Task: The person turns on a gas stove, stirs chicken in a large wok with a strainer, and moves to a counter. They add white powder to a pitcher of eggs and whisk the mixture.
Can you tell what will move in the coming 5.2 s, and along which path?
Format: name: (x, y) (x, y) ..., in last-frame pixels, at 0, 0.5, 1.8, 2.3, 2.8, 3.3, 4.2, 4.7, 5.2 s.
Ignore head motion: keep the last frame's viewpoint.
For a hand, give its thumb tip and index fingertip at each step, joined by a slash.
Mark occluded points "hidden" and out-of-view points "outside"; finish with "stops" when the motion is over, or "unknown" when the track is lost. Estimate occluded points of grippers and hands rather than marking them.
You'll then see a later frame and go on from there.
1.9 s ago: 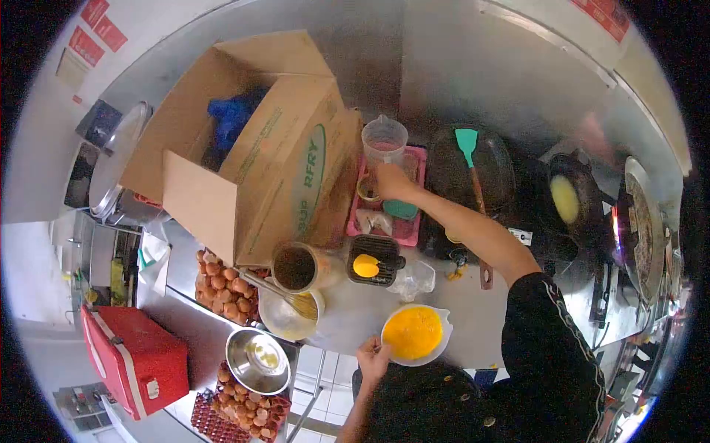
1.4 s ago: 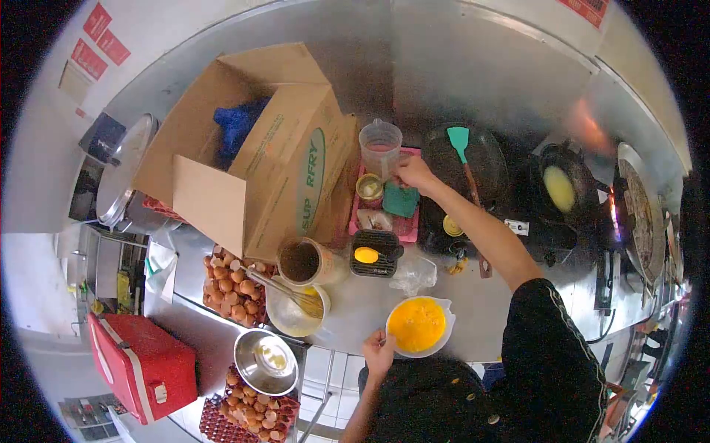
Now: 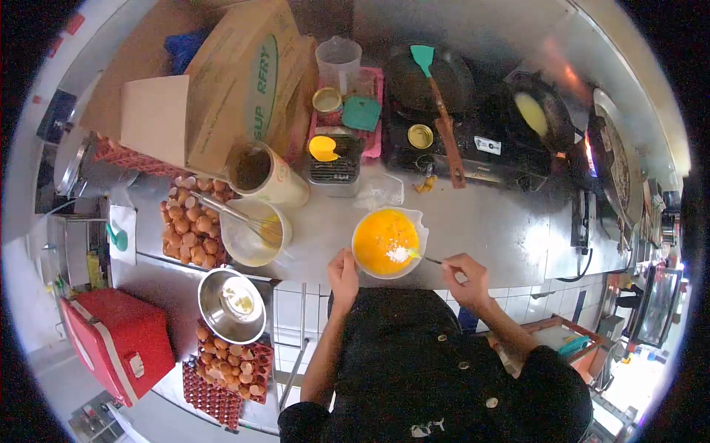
measuring spoon with lime-green bowl: (425, 258) hidden (346, 83) (411, 210) (415, 227) (407, 214) hidden hidden hidden
teal container lid: (361, 113) (361, 113) (361, 113) (361, 113) (361, 113) (361, 113) (354, 114) (360, 139) (368, 142)
right hand: (445, 268)/(446, 264) (361, 94)/(362, 90) (368, 78)/(366, 82) (441, 190)/(440, 193) (437, 218)/(439, 219) (437, 197)/(437, 201) (368, 115)/(364, 99) (368, 149)/(365, 132) (367, 109)/(366, 109)

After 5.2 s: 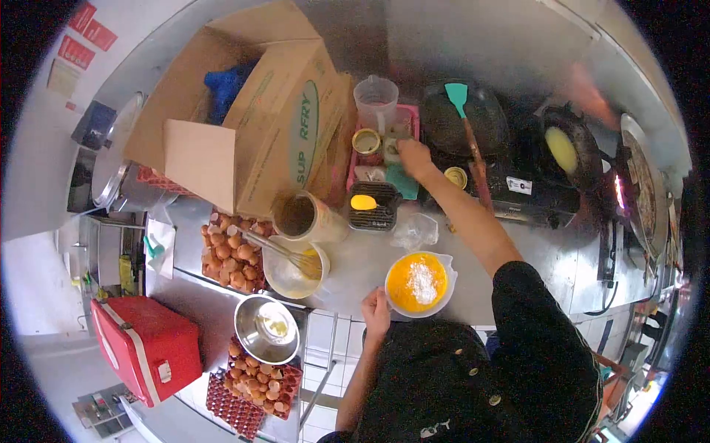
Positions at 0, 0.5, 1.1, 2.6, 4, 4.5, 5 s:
plastic pitcher full of eggs: (418, 285) (420, 287) (417, 292) (419, 294) (405, 311) stops
small black spoon: (393, 150) (396, 153) (433, 215) (416, 185) hidden hidden hidden
metal whisk: (277, 249) (277, 249) (277, 249) (277, 249) (260, 278) (299, 286) (486, 320)
left hand: (379, 289)/(391, 296) (380, 288)/(391, 297) (380, 289)/(386, 302) (380, 290)/(392, 293) (247, 293)/(229, 278) (263, 335)/(239, 311) (354, 339)/(358, 328)
right hand: (403, 151)/(403, 151) (404, 154)/(407, 153) (451, 223)/(448, 215) (437, 196)/(435, 191) (397, 312)/(399, 292) (271, 312)/(281, 295) (527, 365)/(518, 351)

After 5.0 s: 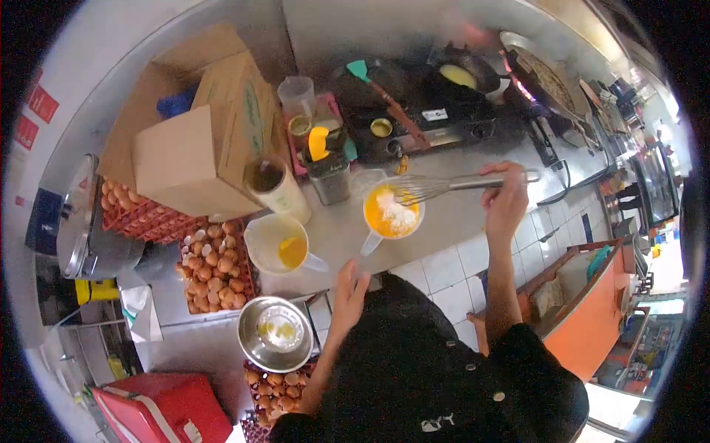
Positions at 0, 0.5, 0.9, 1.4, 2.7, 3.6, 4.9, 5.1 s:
plastic pitcher full of eggs: (393, 210) (399, 208) (469, 229) (574, 297) (629, 259) (645, 262) (625, 298) (620, 307)
metal whisk: (457, 183) (412, 207) (503, 227) (567, 297) (612, 284) (635, 275) (621, 307) (618, 319)
left hand: (361, 273)/(358, 265) (368, 214)/(378, 220) (426, 217)/(425, 237) (538, 272)/(533, 284) (613, 248)/(611, 250) (632, 247)/(630, 248) (613, 288)/(611, 287) (607, 297)/(605, 296)
right hand: (506, 168)/(492, 167) (433, 176)/(428, 190) (570, 196)/(558, 215) (610, 280)/(605, 292) (648, 293)/(643, 296) (655, 279)/(651, 283) (635, 305)/(632, 307) (633, 321)/(629, 322)

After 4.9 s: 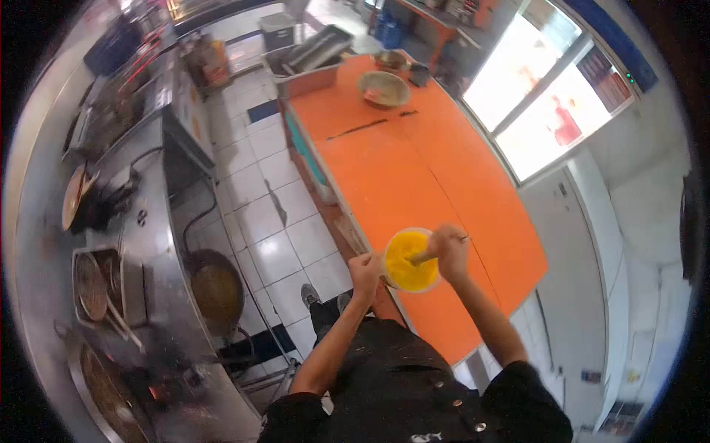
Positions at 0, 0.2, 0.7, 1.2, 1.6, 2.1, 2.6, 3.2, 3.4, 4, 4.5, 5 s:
plastic pitcher full of eggs: (412, 260) (423, 255) (434, 247) stops
metal whisk: (426, 256) (447, 243) (456, 236) (453, 239) (458, 238) (444, 243) (454, 238) (452, 239) (450, 240) (446, 244) (454, 241) (444, 244)
left hand: (373, 256)/(372, 270) (388, 252)/(386, 266) (404, 249)/(401, 264) (406, 246)/(400, 259) (405, 249)/(402, 262) (407, 253)/(403, 259) (405, 248)/(402, 257) (408, 247)/(404, 259) (408, 251)/(403, 263) stops
right hand: (439, 225)/(443, 242) (471, 209)/(472, 231) (476, 214)/(472, 230) (472, 213)/(469, 226) (486, 216)/(482, 230) (473, 214)/(470, 229) (470, 215)/(467, 227) (472, 213)/(466, 223) (467, 215)/(464, 226) (485, 222)/(476, 232) (484, 216)/(480, 227) (479, 228)/(470, 238)

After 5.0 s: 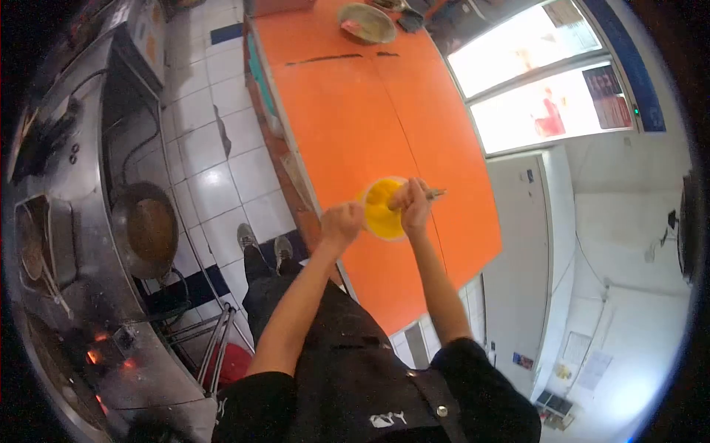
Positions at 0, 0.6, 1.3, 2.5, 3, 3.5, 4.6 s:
metal whisk: (399, 202) (405, 199) (416, 200) (418, 203) (423, 205) (406, 204) (435, 208)
right hand: (444, 192)/(432, 201) (424, 170)/(421, 189) (436, 191)/(442, 187) (454, 182)/(453, 200) (445, 181)/(443, 195) (446, 182)/(442, 195) (455, 187)/(455, 207)

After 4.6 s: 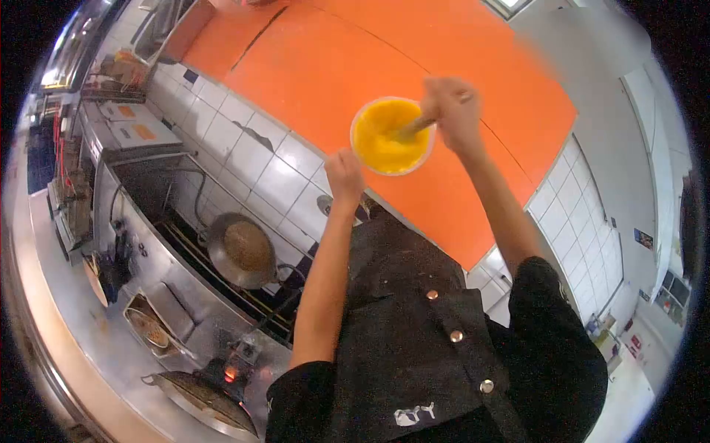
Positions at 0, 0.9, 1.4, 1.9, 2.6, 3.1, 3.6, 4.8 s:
metal whisk: (419, 124) (422, 117) (405, 120) (410, 113) (422, 102) (397, 113) (418, 99) (417, 94)
right hand: (430, 81)/(447, 108) (448, 71)/(455, 96) (444, 68)/(457, 97) (433, 65)/(449, 93) (442, 57)/(455, 82) (443, 65)/(452, 86) (424, 58)/(435, 79) (429, 50)/(452, 73)

